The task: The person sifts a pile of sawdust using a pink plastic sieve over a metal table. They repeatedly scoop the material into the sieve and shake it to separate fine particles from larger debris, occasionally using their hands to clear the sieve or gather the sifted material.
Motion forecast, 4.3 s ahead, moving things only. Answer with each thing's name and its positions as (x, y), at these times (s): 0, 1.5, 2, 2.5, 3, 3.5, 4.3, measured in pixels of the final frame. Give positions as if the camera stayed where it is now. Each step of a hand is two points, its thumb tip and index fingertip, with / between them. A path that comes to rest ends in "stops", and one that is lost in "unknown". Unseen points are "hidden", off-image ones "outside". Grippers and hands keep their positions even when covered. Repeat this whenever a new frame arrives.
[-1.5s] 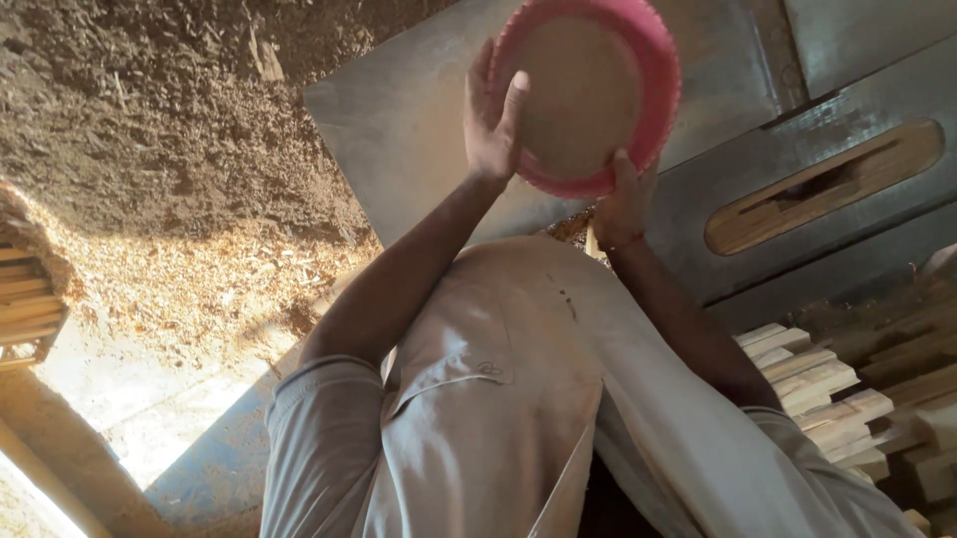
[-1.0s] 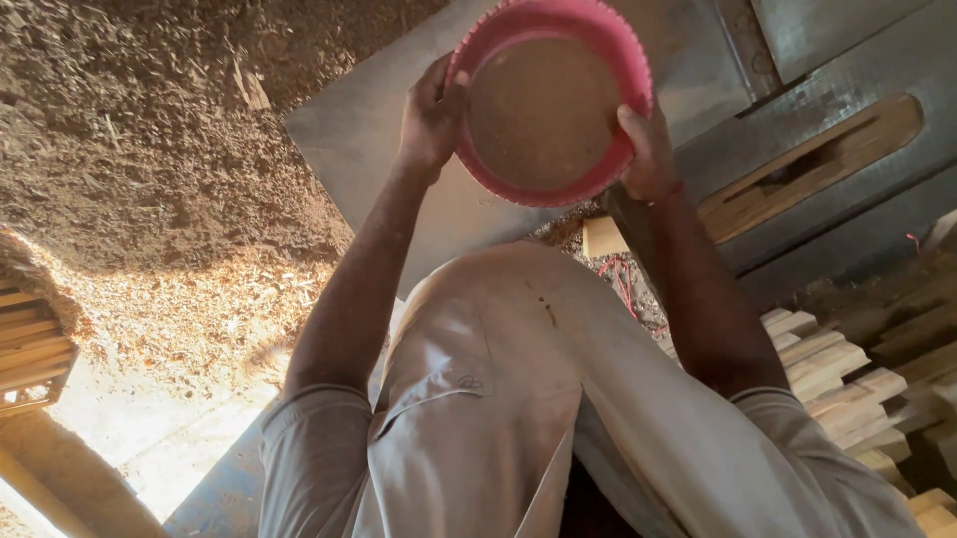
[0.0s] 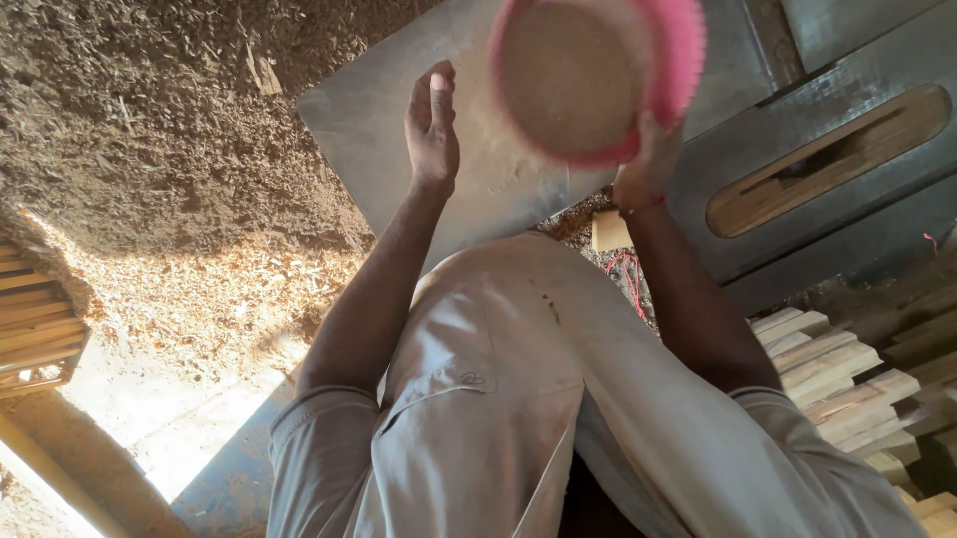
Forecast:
pink plastic sieve: (595, 67) (566, 104) (594, 51) (572, 70) (559, 94) (570, 82) (637, 44)
left hand: (440, 80)/(448, 66) (482, 95)/(479, 69) (446, 86)/(442, 71) (442, 87)/(441, 72) (444, 90)/(446, 75) (447, 90)/(449, 77) (464, 78)/(464, 64)
right hand: (639, 119)/(650, 91) (654, 100)/(644, 56) (642, 115)/(653, 89) (638, 116)/(647, 92) (634, 117)/(634, 106) (638, 115)/(645, 92) (661, 116)/(674, 89)

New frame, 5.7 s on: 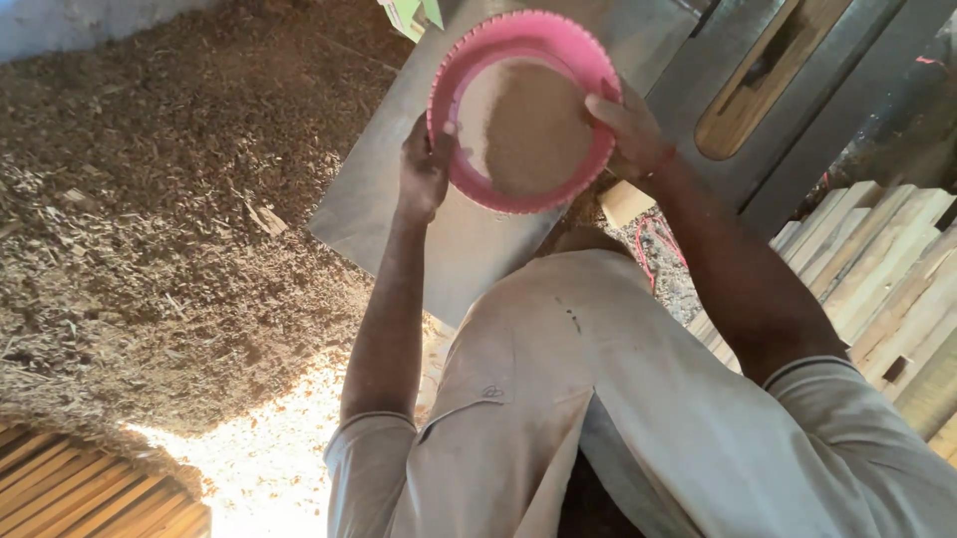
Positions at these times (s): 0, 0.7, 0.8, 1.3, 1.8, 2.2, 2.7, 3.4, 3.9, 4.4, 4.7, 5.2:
pink plastic sieve: (523, 112) (548, 64) (553, 66) (570, 54) (587, 47) (571, 65) (568, 50) (522, 79) (517, 54) (508, 62) (529, 9) outside
left hand: (451, 126)/(453, 115) (417, 138)/(418, 125) (414, 138)/(417, 123) (417, 141)/(421, 126) (398, 140)/(401, 124) (412, 143)/(415, 127) (415, 142)/(419, 124) (484, 144)/(450, 116) (403, 122)/(391, 100) (396, 135)/(388, 115) (398, 146)/(387, 127) (401, 140)/(391, 121)
right hand: (597, 105)/(581, 69) (615, 98)/(620, 75) (613, 94)/(616, 69) (612, 96)/(615, 68) (632, 96)/(639, 63) (621, 101)/(625, 69) (609, 99)/(611, 69) (592, 111)/(593, 75) (597, 66)/(602, 34) (588, 54)/(586, 19) (585, 46)/(582, 15) (592, 33)/(588, 2)

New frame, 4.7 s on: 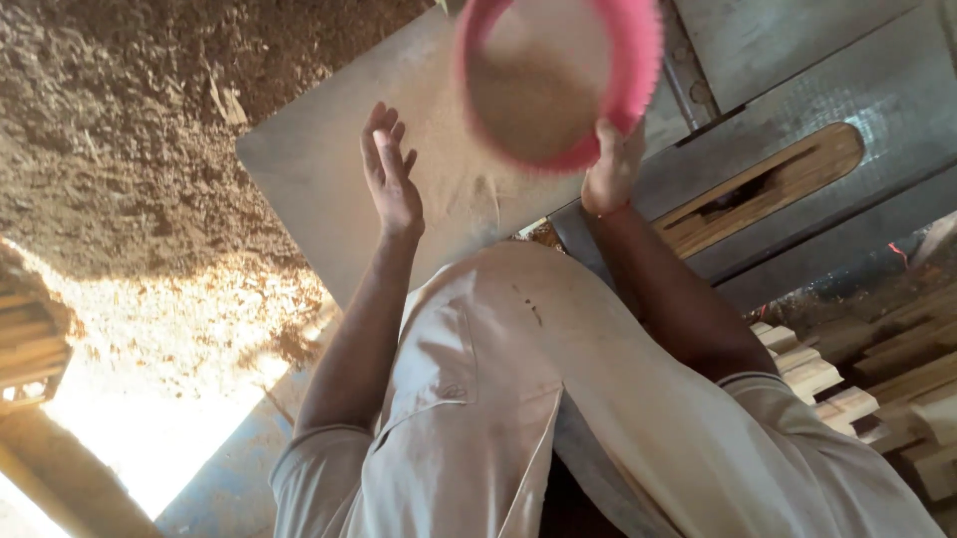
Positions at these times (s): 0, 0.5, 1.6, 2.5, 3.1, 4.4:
pink plastic sieve: (559, 70) (571, 63) (479, 111) (527, 76) (493, 99) (524, 156)
left hand: (382, 138)/(381, 112) (387, 134)/(387, 108) (397, 120)/(407, 99) (360, 143)/(363, 114) (369, 132)/(352, 91) (439, 145)/(419, 115)
right hand: (594, 129)/(603, 100) (604, 120)/(612, 91) (551, 195)/(550, 149) (539, 169)/(557, 153) (536, 176)/(548, 162) (482, 202)/(491, 186)

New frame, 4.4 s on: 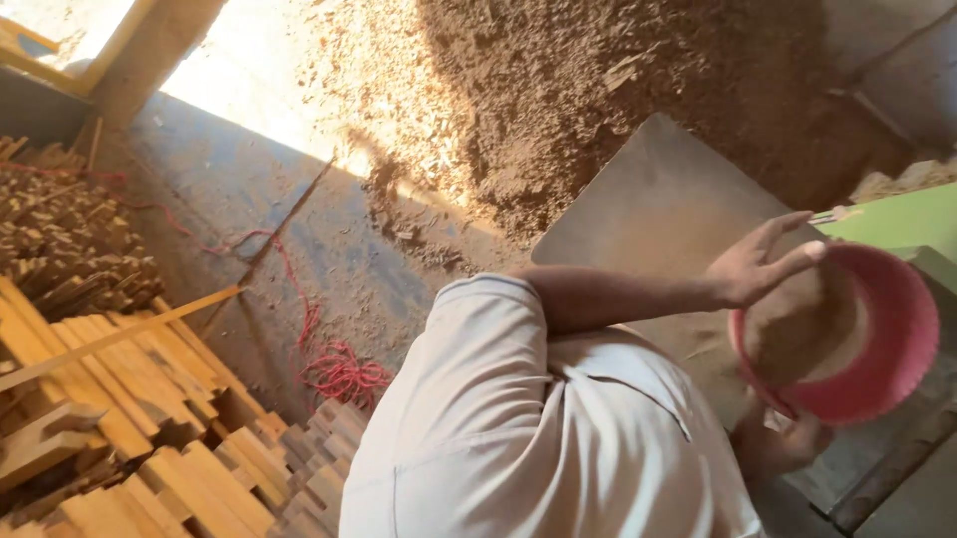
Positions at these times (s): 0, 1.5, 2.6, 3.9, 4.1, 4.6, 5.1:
pink plastic sieve: (834, 332) (848, 290) (904, 318) (866, 289) (848, 277) (857, 272) (871, 280)
left hand: (818, 250)/(807, 211) (806, 200)/(819, 170) (800, 193)/(815, 165) (825, 177)/(827, 162) (803, 168)/(806, 159) (799, 179)/(809, 152) (802, 178)/(809, 149)
right hand: (755, 305)/(782, 308) (763, 358)/(790, 361) (785, 354)/(811, 367) (786, 359)/(813, 363) (774, 347)/(801, 356) (772, 341)/(800, 346) (786, 347)/(812, 351)

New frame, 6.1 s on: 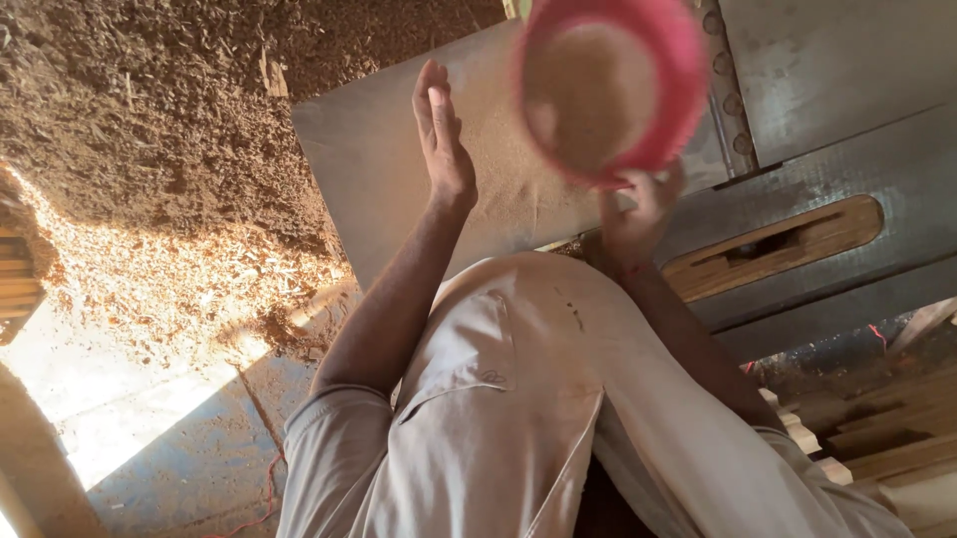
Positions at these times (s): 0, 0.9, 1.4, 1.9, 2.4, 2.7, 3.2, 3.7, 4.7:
pink plastic sieve: (610, 85) (555, 102) (561, 96) (556, 100) (558, 101) (590, 93) (618, 88) (589, 91) (536, 102)
left hand: (436, 95)/(429, 65) (431, 97)/(434, 67) (434, 99)/(433, 70) (490, 138)/(470, 91) (427, 94)/(429, 72) (424, 109)/(421, 87) (416, 105)/(416, 84) (419, 106)/(420, 83) (468, 146)/(455, 109)
right hand: (598, 184)/(612, 172) (575, 198)/(587, 185) (579, 195)/(593, 181) (577, 200)/(604, 169) (586, 189)/(601, 173) (575, 178)/(592, 168) (585, 175)/(607, 168) (581, 182)/(601, 172) (568, 196)/(598, 146)

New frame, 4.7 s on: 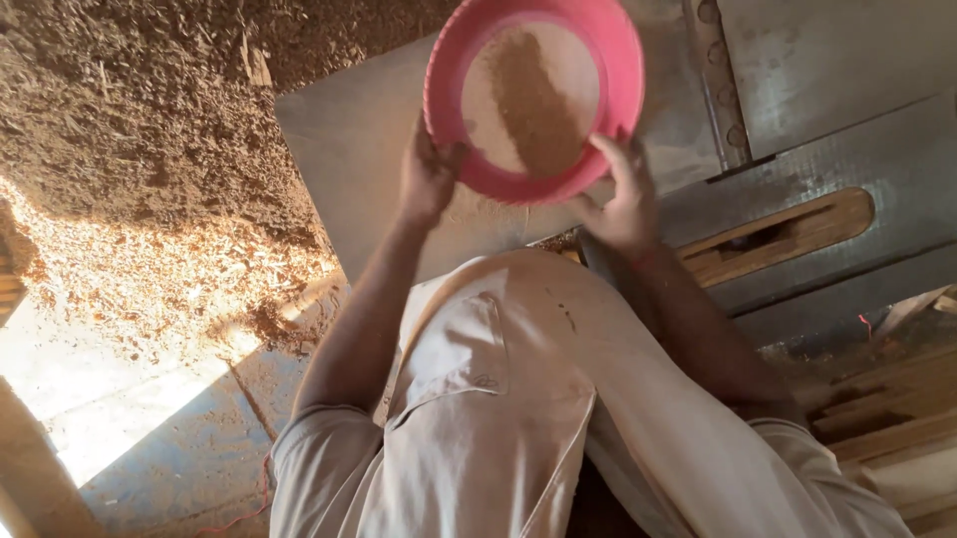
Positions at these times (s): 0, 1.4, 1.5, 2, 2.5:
pink plastic sieve: (534, 93) (579, 88) (583, 86) (621, 81) (560, 94)
left hand: (463, 137)/(450, 99) (408, 109)/(417, 93) (409, 108)/(416, 89) (413, 108)/(419, 90) (433, 91)/(399, 46)
right hand: (565, 190)/(597, 139) (587, 175)/(606, 165) (593, 168)/(604, 157) (598, 167)/(621, 162) (563, 180)/(580, 169)

